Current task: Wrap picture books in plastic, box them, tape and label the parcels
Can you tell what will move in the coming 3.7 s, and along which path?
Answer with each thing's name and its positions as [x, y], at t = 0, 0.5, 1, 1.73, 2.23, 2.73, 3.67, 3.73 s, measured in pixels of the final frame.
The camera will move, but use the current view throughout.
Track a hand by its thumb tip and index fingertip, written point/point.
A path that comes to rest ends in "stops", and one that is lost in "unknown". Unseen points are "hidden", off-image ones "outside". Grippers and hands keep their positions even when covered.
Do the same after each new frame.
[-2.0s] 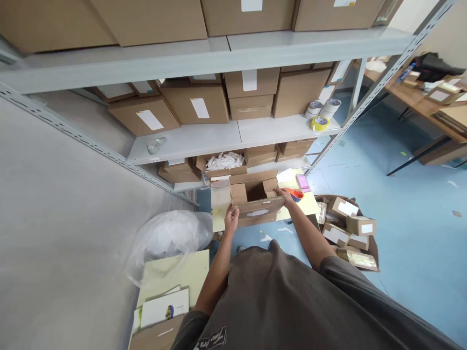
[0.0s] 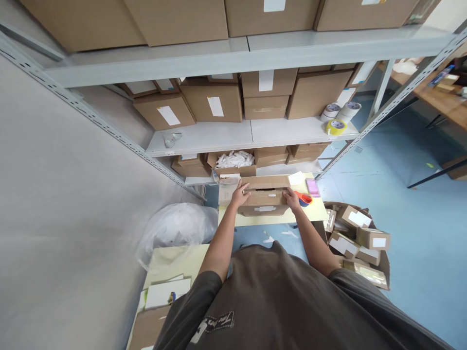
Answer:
brown cardboard box with white labels: [264, 196] [265, 196] [266, 197] [262, 200] [265, 206] [266, 206] stops
left hand: [251, 194]/[250, 184] [253, 194]/[250, 186] [251, 192]/[250, 190] [246, 201]/[242, 195] stops

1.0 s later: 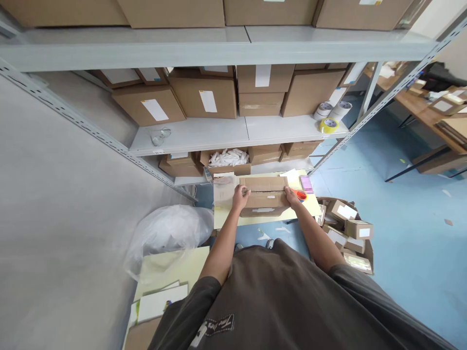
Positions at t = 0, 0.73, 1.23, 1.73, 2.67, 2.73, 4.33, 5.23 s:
brown cardboard box with white labels: [263, 195] [260, 198] [262, 204] [263, 204] [265, 201] [265, 201] [278, 205] [278, 205]
orange and blue tape dispenser: [300, 195] [300, 195] [300, 195] [300, 195] [294, 193] [294, 192] [278, 199] [283, 197]
left hand: [249, 191]/[248, 189] [243, 200]/[239, 194] [248, 202]/[242, 197] [248, 200]/[241, 197] [249, 199]/[239, 194] [250, 200]/[240, 194] [266, 192]/[266, 194] unknown

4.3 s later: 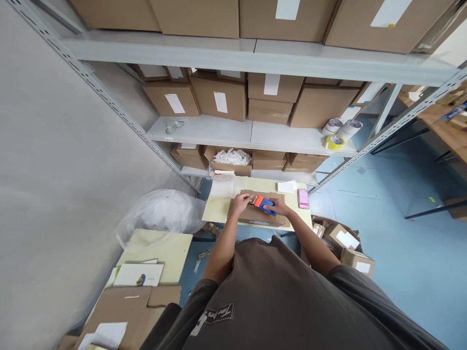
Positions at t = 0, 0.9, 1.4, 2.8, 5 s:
brown cardboard box with white labels: [262, 211] [262, 211] [263, 208] [270, 207] [263, 193]
orange and blue tape dispenser: [263, 204] [270, 204] [271, 203] [295, 211] [304, 221]
right hand: [264, 208]/[269, 208] [269, 206]/[277, 206] [268, 206]/[277, 207] [293, 213]/[301, 212] [275, 204]/[278, 198]

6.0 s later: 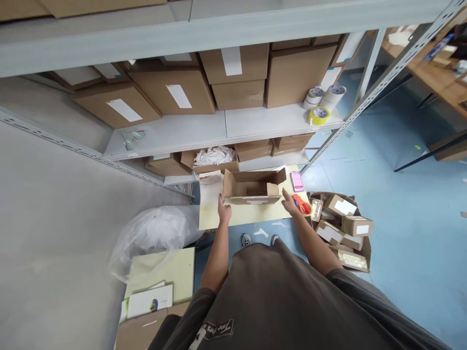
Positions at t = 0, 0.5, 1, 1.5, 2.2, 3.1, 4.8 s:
left hand: [231, 203]/[221, 192] [242, 206]/[237, 190] [245, 205]/[238, 193] [247, 205]/[236, 190] [245, 208]/[242, 205] [246, 209]/[240, 201] unknown
right hand: [282, 201]/[279, 189] [262, 195]/[259, 182] [280, 191]/[278, 180] unknown

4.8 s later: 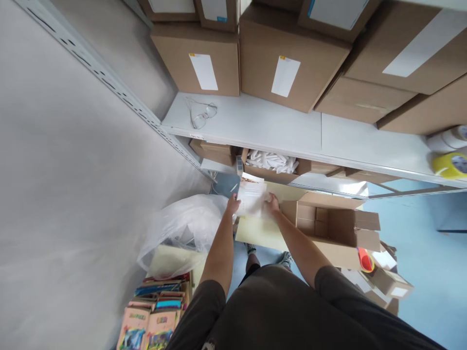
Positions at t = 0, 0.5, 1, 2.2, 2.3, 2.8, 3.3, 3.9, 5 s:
plastic-wrapped picture book: [252, 195] [250, 197] [254, 197] [388, 242] [382, 243] [349, 245] [402, 274] stops

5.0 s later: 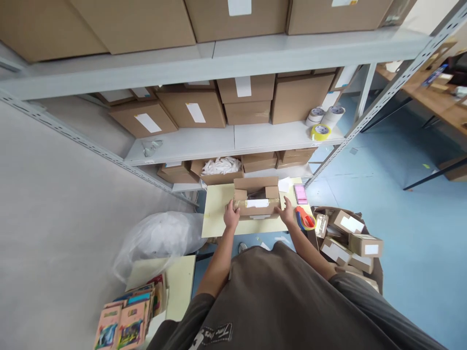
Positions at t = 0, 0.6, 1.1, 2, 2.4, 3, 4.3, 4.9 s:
brown cardboard box with white labels: [258, 200] [249, 199] [248, 199] [244, 198] [244, 199] [250, 200] [246, 201] [246, 201]
orange and blue tape dispenser: [305, 218] [305, 218] [305, 218] [302, 214] [301, 211] [249, 193] [256, 195] [254, 195]
left hand: [239, 208]/[232, 199] [234, 193]/[235, 184] [234, 197]/[227, 190] [232, 194]/[223, 191] [232, 195]/[223, 191] [231, 196]/[227, 193] [225, 191]/[227, 196] [221, 196]/[221, 200]
right hand: [275, 205]/[282, 196] [267, 204]/[274, 188] [263, 203]/[263, 194] [299, 219]/[299, 218] [300, 214]/[302, 214] [248, 195]/[256, 196] [253, 194]/[264, 195] [250, 196]/[260, 195]

